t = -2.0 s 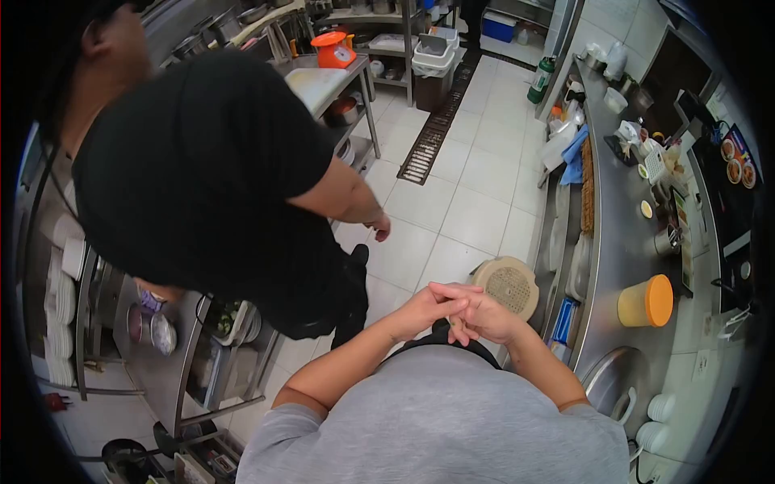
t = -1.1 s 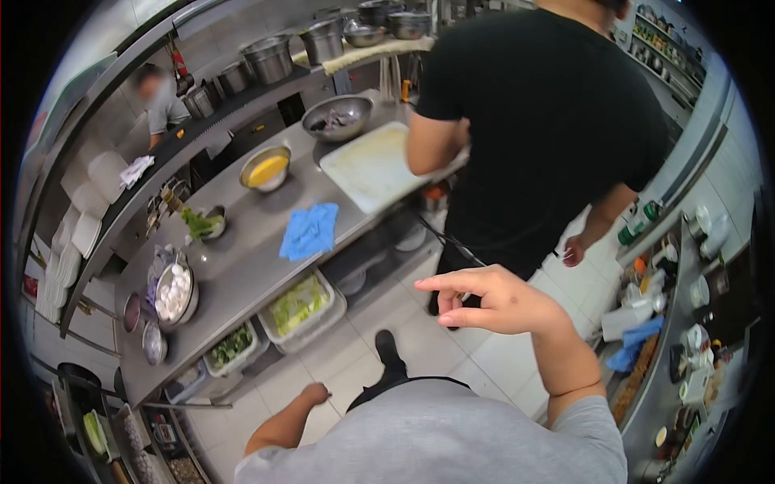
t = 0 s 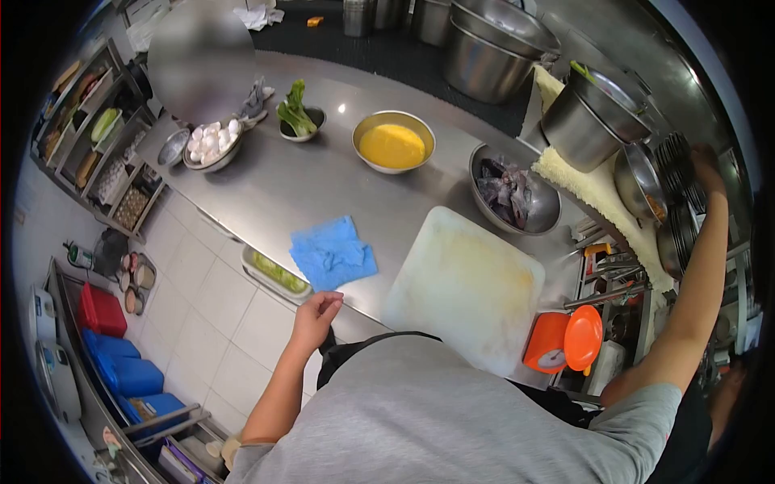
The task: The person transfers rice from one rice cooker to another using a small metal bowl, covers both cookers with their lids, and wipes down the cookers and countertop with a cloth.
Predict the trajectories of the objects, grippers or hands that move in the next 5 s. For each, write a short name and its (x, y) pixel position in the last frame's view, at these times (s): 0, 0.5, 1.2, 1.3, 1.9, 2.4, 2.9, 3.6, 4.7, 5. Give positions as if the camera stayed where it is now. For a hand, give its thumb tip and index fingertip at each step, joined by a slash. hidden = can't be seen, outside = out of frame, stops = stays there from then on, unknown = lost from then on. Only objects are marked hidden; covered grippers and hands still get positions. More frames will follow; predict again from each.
small metal bowl: hidden hidden (116, 331) (113, 324) (74, 331) (40, 287) hidden hidden hidden hidden
left hand: (338, 303)/(339, 298) (285, 322)/(287, 315) (124, 348)/(128, 340) (112, 341)/(116, 336) (70, 375)/(73, 377) (62, 395)/(66, 398) unknown
right hand: (694, 153)/(694, 147) (730, 250)/(738, 224) (113, 337)/(106, 326) (103, 301)/(103, 282) (74, 321)/(79, 325) (43, 284)/(44, 285) unknown

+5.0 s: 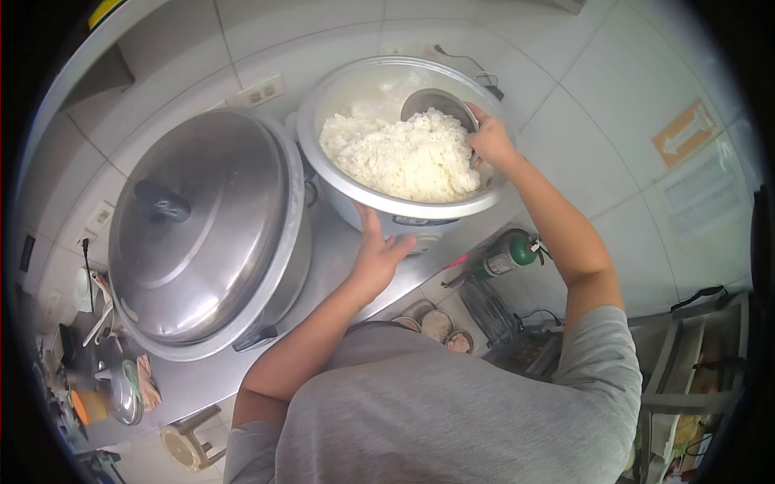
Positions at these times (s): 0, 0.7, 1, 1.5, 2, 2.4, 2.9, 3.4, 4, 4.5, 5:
small metal bowl: (438, 111) (408, 124) (413, 130) (457, 109) (475, 108) (380, 73) (384, 65) (388, 57) (486, 76) (363, 92) (367, 128)
domed steel rice cooker lid with black handle: (197, 225) (197, 225) (197, 225) (197, 225) (200, 229) (178, 220) (141, 207) (181, 232) (203, 220) (209, 212) (209, 212)
left hand: (413, 237)/(368, 193) (412, 253)/(364, 195) (400, 257)/(364, 197) (211, 207)/(222, 166) (150, 207)/(164, 193) (105, 201)/(111, 184) (68, 204)/(71, 186) (128, 196)/(136, 187) (152, 200)/(161, 192) (246, 213)/(260, 163) (394, 201)/(360, 180)
right hand: (474, 137)/(466, 106) (444, 141)/(426, 127) (447, 144)/(434, 135) (479, 117)/(469, 120) (500, 126)/(488, 122) (401, 86)/(396, 86) (191, 162)/(181, 137) (407, 90)/(412, 81) (502, 103)/(499, 102) (400, 102)/(376, 73) (411, 130)/(371, 104)

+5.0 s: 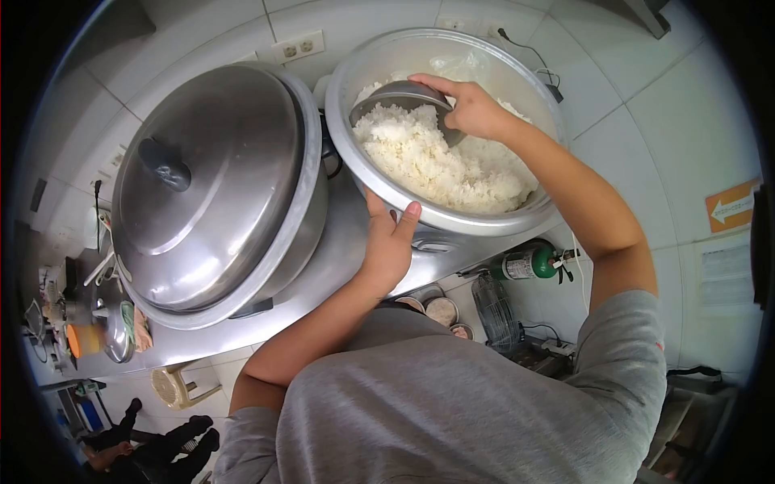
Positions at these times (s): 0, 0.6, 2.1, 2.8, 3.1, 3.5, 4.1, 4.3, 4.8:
small metal bowl: (406, 109) (443, 127) (481, 139) (523, 102) (388, 48) (421, 41) (465, 35) (553, 65) (457, 82)
domed steel rice cooker lid with black handle: (207, 188) (207, 188) (207, 188) (194, 192) (155, 167) (142, 171) (180, 185) (195, 193) (208, 187)
left hand: (419, 204)/(385, 170) (415, 207)/(374, 172) (365, 293)/(363, 232) (127, 168)/(142, 151) (80, 143)/(85, 129) (62, 161)/(70, 140) (114, 164)/(124, 154) (144, 169)/(153, 162) (154, 167)/(175, 134)
right hand: (456, 122)/(414, 83) (482, 149)/(464, 135) (496, 143)/(482, 142) (544, 121)/(535, 110) (420, 45)/(411, 34) (243, 93)/(223, 65) (485, 75)/(481, 72) (558, 107)/(553, 102) (495, 91)/(492, 56)

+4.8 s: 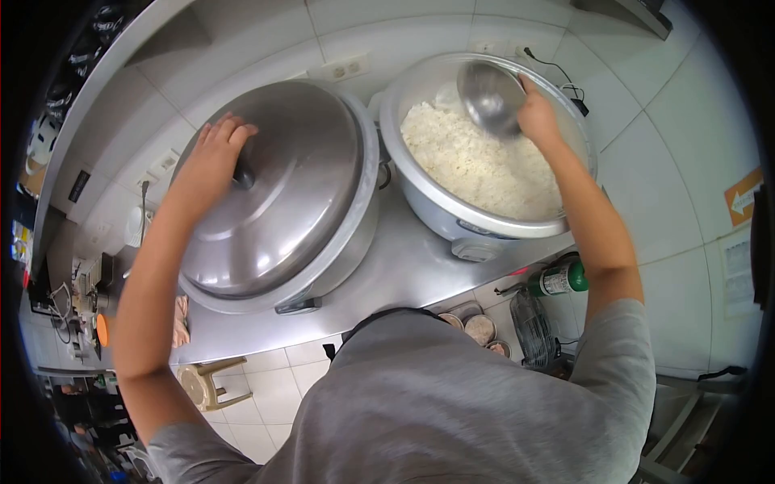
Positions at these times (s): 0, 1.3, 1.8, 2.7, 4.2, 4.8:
small metal bowl: (492, 98) (528, 98) (508, 76) (521, 90) (535, 110) (444, 126)
left hand: (225, 158)/(248, 131) (478, 235)/(464, 198) (478, 238)/(463, 199) (489, 227)/(468, 190) (474, 210)/(406, 169) (471, 210)/(402, 173)
right hand: (525, 105)/(520, 73) (569, 111)/(551, 69) (539, 92)/(520, 62) (563, 109)/(548, 64) (555, 133)/(551, 120) (479, 147)/(460, 104)

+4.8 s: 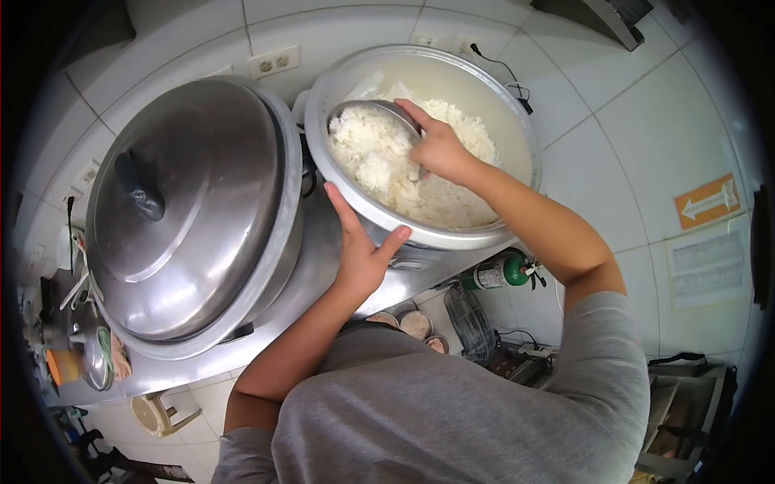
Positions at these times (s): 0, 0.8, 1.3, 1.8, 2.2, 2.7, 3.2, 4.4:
small metal bowl: (378, 133) (433, 167) (495, 122) (421, 83) (188, 104) (438, 68) (514, 94) (497, 82)
domed steel rice cooker lid with black handle: (184, 208) (184, 208) (184, 208) (158, 200) (107, 188) (149, 219) (174, 213) (195, 187)
clear plastic sheet: (373, 90) (373, 90) (373, 90) (373, 90) (373, 90) (373, 90) (373, 90) (412, 88)
left hand: (408, 231)/(328, 189) (401, 239)/(329, 190) (134, 182)/(145, 137) (85, 177)/(89, 159) (43, 177)/(42, 162) (94, 183)/(102, 174) (125, 187)/(132, 177) (410, 95)/(404, 85)
right hand: (417, 158)/(398, 107) (465, 185)/(449, 183) (508, 150)/(499, 143) (450, 113)/(441, 105) (220, 122)/(196, 72) (451, 110)/(446, 104) (525, 131)/(517, 125) (524, 109)/(535, 78)

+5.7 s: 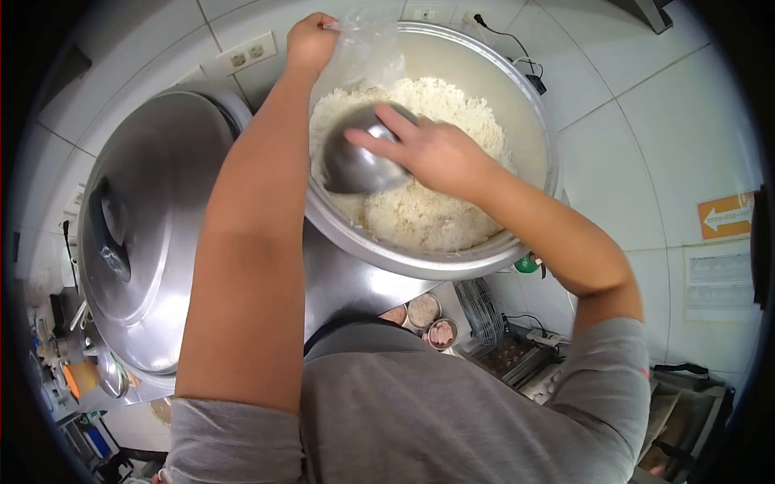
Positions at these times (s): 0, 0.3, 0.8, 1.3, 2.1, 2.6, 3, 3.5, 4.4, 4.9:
small metal bowl: (369, 150) (465, 91) (438, 177) (455, 122) (403, 180) (361, 117) (400, 176) (441, 168) (442, 183) (462, 139)
clear plastic sheet: (366, 51) (369, 51) (371, 51) (365, 59) (404, 85) (404, 85) (404, 85) (404, 85) (404, 85) hidden
left hand: (336, 32)/(334, 27) (332, 32)/(337, 23) (337, 33)/(341, 29) (425, 83)/(403, 33) (427, 303)/(379, 196) (393, 245)/(333, 152) (411, 226)/(342, 145) (419, 203)/(350, 138) (470, 283)/(455, 182) (267, 410)/(226, 302)
right hand: (419, 154)/(355, 139) (518, 103)/(476, 63) (486, 183)/(453, 143) (488, 144)/(470, 100) (448, 210)/(429, 155) (410, 135)/(390, 83) (453, 197)/(416, 143) (491, 185)/(464, 163) (489, 202)/(458, 164) (478, 168)/(462, 160)

